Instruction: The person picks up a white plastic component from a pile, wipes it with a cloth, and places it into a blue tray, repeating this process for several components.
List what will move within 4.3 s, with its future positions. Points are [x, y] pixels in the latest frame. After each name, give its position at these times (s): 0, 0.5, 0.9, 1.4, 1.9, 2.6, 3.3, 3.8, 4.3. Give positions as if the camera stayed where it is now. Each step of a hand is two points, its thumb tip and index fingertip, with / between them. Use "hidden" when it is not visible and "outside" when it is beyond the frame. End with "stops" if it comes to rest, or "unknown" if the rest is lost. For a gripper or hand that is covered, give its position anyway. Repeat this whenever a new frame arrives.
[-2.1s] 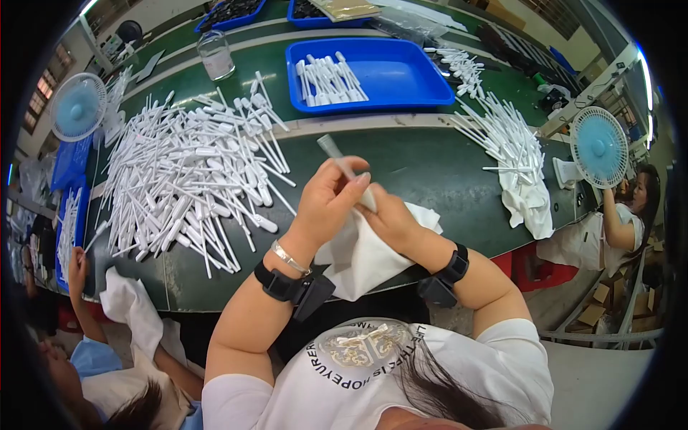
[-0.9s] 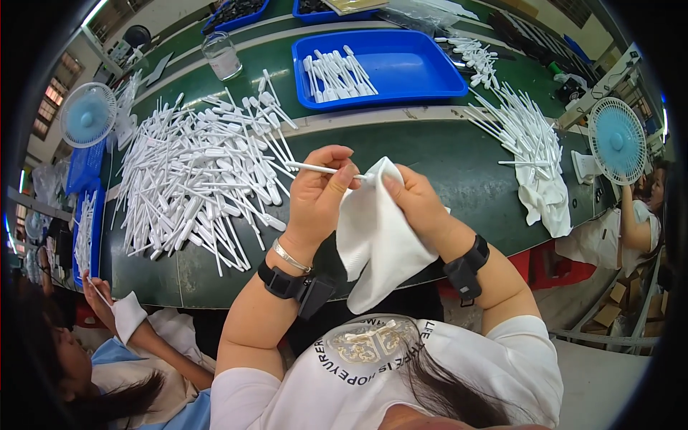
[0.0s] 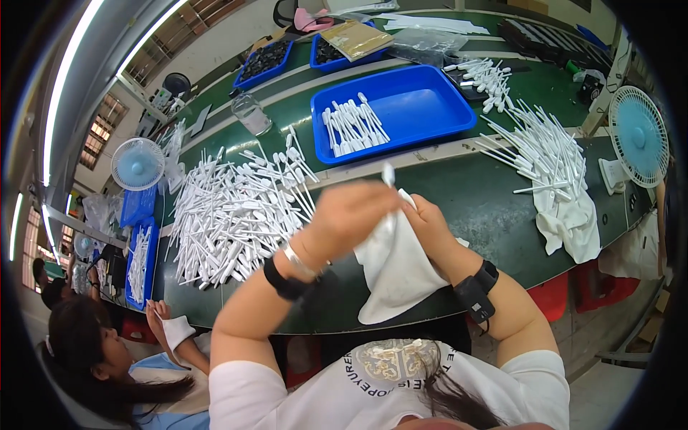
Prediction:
white wiping cloth: [396, 263] [395, 266] [388, 266] [389, 267] [392, 263] [403, 247] [394, 238] [400, 237] [408, 227]
white plastic stick component: [388, 196] [334, 134] hidden hidden hidden hidden hidden hidden hidden
white plastic stick component: hidden hidden hidden [290, 147] [289, 164] [343, 196] [391, 237] [394, 243] [389, 231]
left hand: [383, 207]/[394, 198] [338, 129]/[347, 126] [271, 130]/[275, 126] [282, 138]/[285, 138] [279, 187]/[274, 188] [347, 222]/[351, 226] [396, 250]/[395, 247] [393, 246]/[406, 245] [383, 237]/[383, 228]
right hand: [402, 203]/[399, 211] [395, 208]/[397, 215] [389, 210]/[390, 217] [388, 212]/[389, 216] [394, 205]/[394, 210] [410, 203]/[411, 201] [409, 196]/[402, 193] [413, 198]/[401, 201] [433, 178]/[419, 175]

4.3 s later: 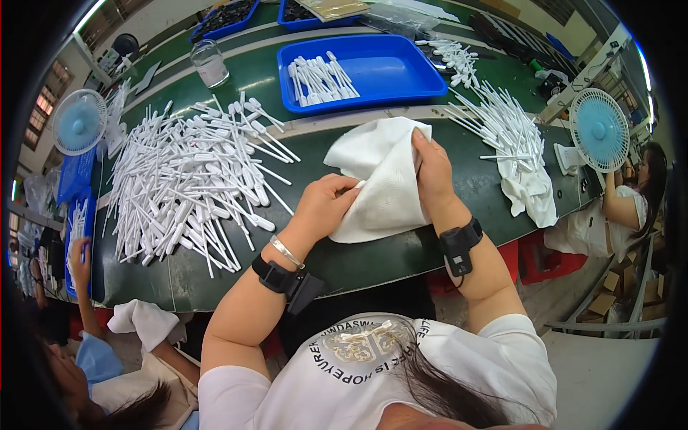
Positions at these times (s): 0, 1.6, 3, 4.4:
white wiping cloth: [383, 181] [364, 236] [365, 219] [366, 219]
white plastic stick component: [362, 185] [330, 166] [315, 84] hidden
left hand: [357, 190]/[355, 182] [334, 167]/[339, 171] [309, 86]/[327, 78] [235, 118]/[238, 114]
right hand: [413, 133]/[398, 129] [359, 190]/[347, 195] [362, 166]/[361, 171] [363, 163]/[358, 170]

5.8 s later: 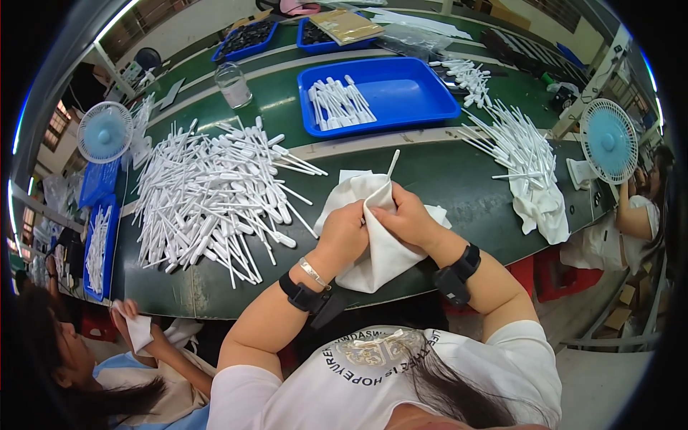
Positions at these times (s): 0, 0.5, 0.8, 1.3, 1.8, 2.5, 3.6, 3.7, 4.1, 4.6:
white wiping cloth: [376, 236] [385, 227] [394, 210] [378, 230] [378, 251] [375, 260] [386, 246] [383, 246] stops
white plastic stick component: [387, 178] [403, 175] [375, 212] [397, 178] [341, 185] [353, 190] [356, 195] [355, 199] [318, 73] hidden
left hand: [378, 218]/[374, 209] [382, 219]/[385, 211] [382, 224]/[386, 214] [375, 220]/[376, 199] [345, 189]/[347, 178] [361, 202]/[357, 182] [350, 191]/[345, 181] [349, 197]/[344, 186] [321, 65]/[305, 55] [300, 94]/[300, 90]
right hand: [375, 206]/[369, 191] [390, 190]/[381, 184] [419, 163]/[405, 163] [390, 187]/[379, 185] [372, 221]/[368, 206] [380, 215]/[369, 214] [390, 190]/[380, 193] [387, 190]/[378, 195] [371, 199]/[364, 205] [370, 204]/[363, 210]

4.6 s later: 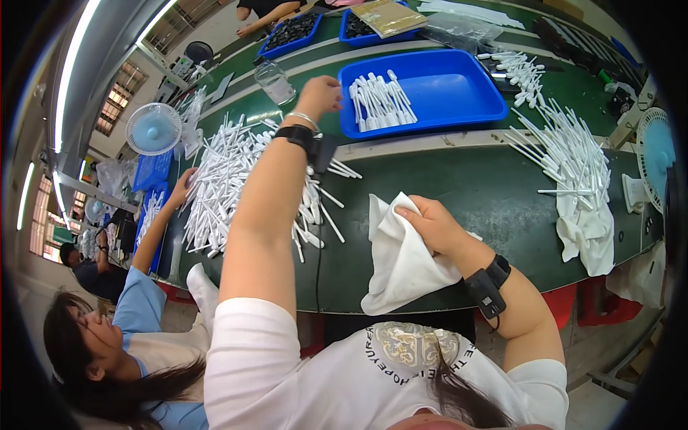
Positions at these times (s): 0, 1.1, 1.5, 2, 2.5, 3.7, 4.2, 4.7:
white wiping cloth: [405, 258] [403, 257] [404, 255] [414, 236] [413, 244] [406, 241] [407, 249] [406, 249]
white plastic stick component: hidden hidden [256, 122] [414, 187] [429, 189] [422, 185] [428, 188] [430, 187]
left hand: [340, 92]/[341, 87] [297, 125]/[301, 125] [248, 142]/[248, 139] [396, 214]/[408, 211] [409, 229]/[412, 225] [412, 228]/[414, 224] [412, 234]/[421, 233] [412, 237]/[416, 229]
right hand: [400, 211]/[394, 216] [399, 208]/[395, 214] [401, 203]/[392, 207] [429, 182]/[417, 179] [410, 208]/[410, 203] [405, 217]/[405, 211] [415, 205]/[400, 209] [421, 199]/[410, 197]

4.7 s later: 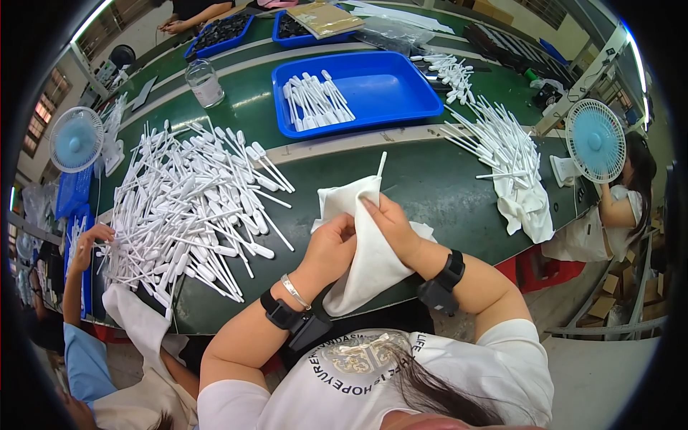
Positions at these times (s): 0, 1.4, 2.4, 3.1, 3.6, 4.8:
white wiping cloth: [361, 247] [365, 269] [377, 226] [378, 237] stops
white plastic stick component: [376, 183] [316, 205] [329, 190] [360, 222] [314, 95] hidden
left hand: [364, 234]/[365, 227] [325, 200]/[330, 209] [328, 200]/[342, 199] [350, 234]/[350, 222] [316, 85]/[318, 80] [256, 160]/[262, 153]
right hand: [371, 195]/[357, 194] [352, 231]/[349, 219] [387, 182]/[378, 180] [377, 189]/[381, 187] [369, 181]/[362, 192] [367, 192]/[368, 188]

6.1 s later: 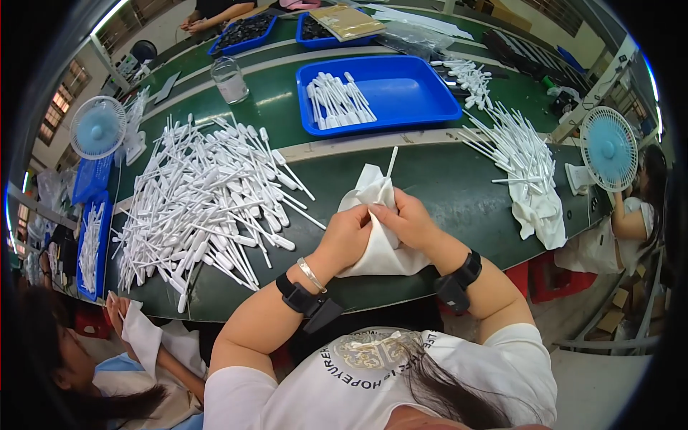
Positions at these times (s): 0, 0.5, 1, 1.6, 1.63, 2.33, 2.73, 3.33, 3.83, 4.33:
white wiping cloth: [378, 231] [397, 220] [386, 256] [387, 259] [382, 260] [382, 267] [379, 253] [373, 263] [376, 255] [376, 252]
white plastic stick component: [388, 177] [379, 228] [377, 172] [351, 191] [343, 191] [340, 199] [372, 235] [310, 107] hidden hidden
left hand: [380, 219]/[381, 218] [393, 253]/[403, 247] [365, 215]/[371, 199] [339, 177]/[346, 179] [331, 176]/[339, 178] [331, 187]/[342, 185] [371, 227]/[377, 221] [310, 96]/[313, 96] [274, 118]/[283, 116] [268, 163]/[276, 153]
right hand: [380, 200]/[374, 198] [418, 166]/[407, 167] [366, 214]/[359, 202] [363, 233]/[374, 221] [362, 231]/[371, 219] [370, 224]/[361, 222] [374, 192]/[367, 195] [367, 212]/[361, 210] [369, 206]/[361, 206] [371, 199]/[362, 203]

